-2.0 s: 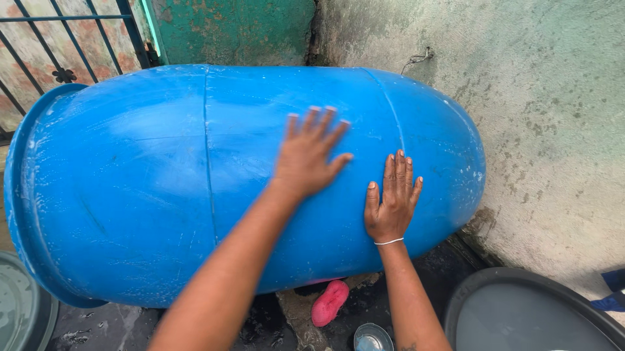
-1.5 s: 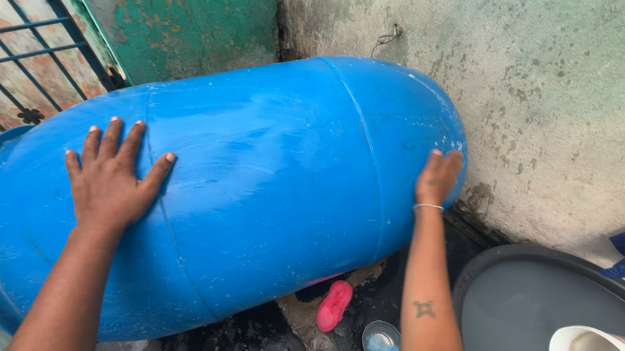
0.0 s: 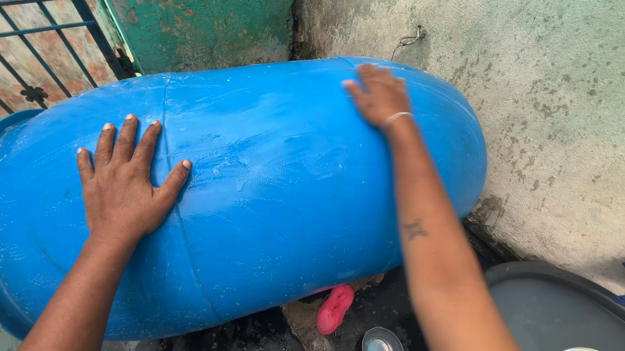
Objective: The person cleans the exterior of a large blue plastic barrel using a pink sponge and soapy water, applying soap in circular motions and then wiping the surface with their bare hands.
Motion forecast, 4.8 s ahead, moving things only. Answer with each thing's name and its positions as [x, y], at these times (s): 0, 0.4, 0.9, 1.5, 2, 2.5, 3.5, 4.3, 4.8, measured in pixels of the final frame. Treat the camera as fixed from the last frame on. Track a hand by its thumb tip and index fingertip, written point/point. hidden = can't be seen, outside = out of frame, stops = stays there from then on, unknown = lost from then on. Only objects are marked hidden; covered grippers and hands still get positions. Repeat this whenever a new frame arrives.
left hand: [188, 168]/[156, 126] [189, 169]/[155, 130] [190, 186]/[150, 151] [207, 211]/[168, 171] [202, 210]/[160, 175] [208, 213]/[167, 174] [201, 208]/[163, 172] [200, 207]/[163, 170] [204, 218]/[160, 176]
right hand: [345, 87]/[358, 69] [428, 177]/[453, 162] [440, 162]/[463, 145] [340, 170]/[354, 134] [430, 196]/[455, 193] [453, 149]/[474, 136] [372, 177]/[401, 151] [332, 179]/[357, 148] [457, 125]/[472, 115]

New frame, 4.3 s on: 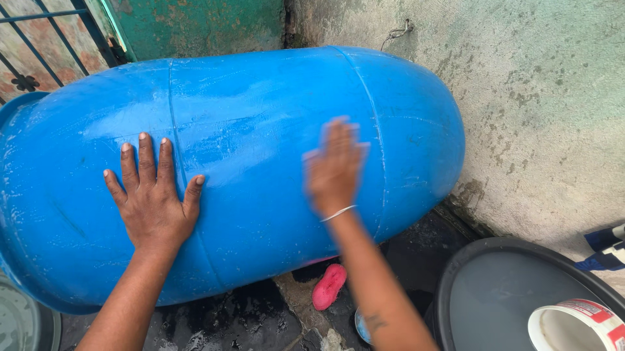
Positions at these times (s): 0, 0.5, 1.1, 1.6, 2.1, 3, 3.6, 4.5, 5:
large blue plastic barrel: [236, 175] [236, 175] [236, 175] [236, 175] [236, 175] [236, 175] [236, 175] [241, 179] [209, 177]
left hand: [200, 177]/[164, 144] [203, 186]/[162, 150] [194, 187]/[165, 153] [192, 184]/[161, 151] [206, 199]/[168, 164] [210, 197]/[167, 160] [196, 187]/[159, 155] [24, 281]/[45, 289] [115, 246]/[96, 241]
right hand: [317, 157]/[339, 128] [429, 110]/[443, 102] [304, 123]/[316, 90] [257, 140]/[272, 103] [434, 102]/[448, 100] [465, 128]/[469, 126] [323, 152]/[337, 120] [333, 183]/[358, 158] [277, 243]/[293, 213]

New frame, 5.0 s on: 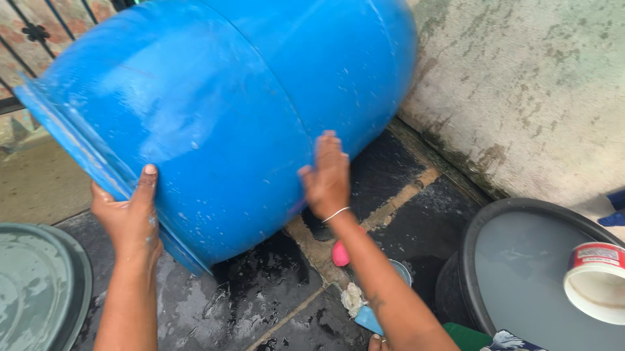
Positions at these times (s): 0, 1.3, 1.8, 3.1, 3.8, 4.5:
large blue plastic barrel: [239, 107] [249, 105] [250, 119] [256, 126] [262, 125] [253, 126]
pink scrub brush: [342, 253] [369, 212] [237, 151] [468, 112] [502, 96] [438, 56]
left hand: [154, 164]/[133, 159] [47, 180]/[38, 191] [54, 190]/[72, 211] [32, 160]/[41, 170] [38, 169]/[51, 161] [30, 180]/[37, 196]
right hand: [302, 181]/[319, 153] [369, 216]/[376, 207] [254, 171]/[257, 142] [449, 113]/[467, 97] [489, 105]/[494, 96] [423, 86]/[435, 64]

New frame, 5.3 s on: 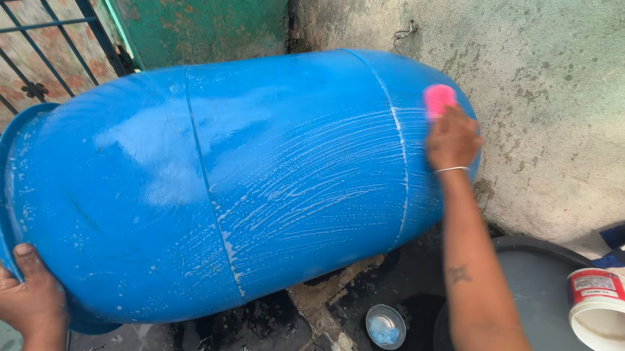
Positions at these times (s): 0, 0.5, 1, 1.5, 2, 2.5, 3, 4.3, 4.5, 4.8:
large blue plastic barrel: [244, 185] [235, 181] [244, 170] [247, 179] [258, 168] [248, 168] [241, 172] [235, 166] [234, 171] [219, 169]
pink scrub brush: [441, 107] [248, 137] [480, 92] [257, 86] [164, 113] [383, 74] [30, 133] [25, 178] [40, 115] [140, 324]
left hand: [31, 258]/[41, 267] [2, 245]/[23, 246] [29, 246]/[45, 255] [25, 259]/[40, 275] [18, 234]/[33, 262] [20, 239]/[34, 268] [11, 245]/[27, 270] outside/[52, 245] outside/[60, 257] outside/[42, 256]
right hand: [435, 123]/[441, 113] [260, 149]/[260, 124] [472, 95]/[475, 91] [275, 106]/[267, 83] [190, 143]/[176, 107] [364, 84]/[374, 70] [60, 151]/[42, 126] [48, 203]/[21, 186] [57, 144]/[33, 127] [142, 344]/[102, 334]

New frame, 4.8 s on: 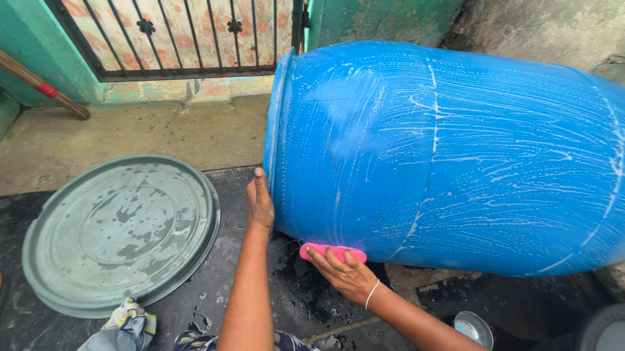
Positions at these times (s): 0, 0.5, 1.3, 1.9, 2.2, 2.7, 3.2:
large blue plastic barrel: [449, 158] [455, 163] [460, 166] [457, 165] [452, 160] [453, 157] [457, 162]
pink scrub brush: [333, 253] [406, 131] [369, 206] [385, 85] [340, 255] [329, 132] [338, 86]
left hand: [256, 170]/[281, 174] [267, 171]/[276, 186] [269, 166]/[277, 186] [262, 166]/[275, 182] [263, 167]/[284, 175] [259, 167]/[283, 165] [264, 167]/[289, 168]
right hand: [329, 268]/[308, 248] [410, 164]/[404, 139] [375, 220]/[364, 203] [377, 122]/[372, 97] [333, 265]/[321, 249] [337, 162]/[330, 139] [337, 124]/[334, 103]

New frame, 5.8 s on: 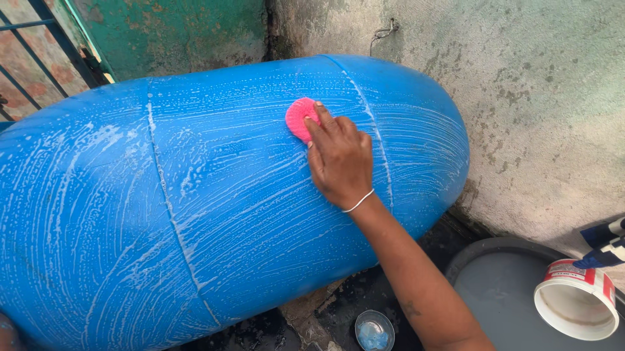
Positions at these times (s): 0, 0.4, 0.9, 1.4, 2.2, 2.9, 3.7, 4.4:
pink scrub brush: [311, 123] [470, 114] [390, 77] [279, 98] [228, 71] [398, 95] [437, 184] [434, 204]
left hand: outside/[5, 285] outside/[5, 284] outside outside/[7, 282] outside outside outside/[4, 308] outside/[0, 306]
right hand: [325, 141]/[325, 115] [459, 119]/[462, 112] [401, 95]/[399, 83] [301, 112]/[294, 96] [228, 87]/[238, 83] [382, 114]/[392, 94] [413, 197]/[433, 178] [414, 212]/[437, 204]

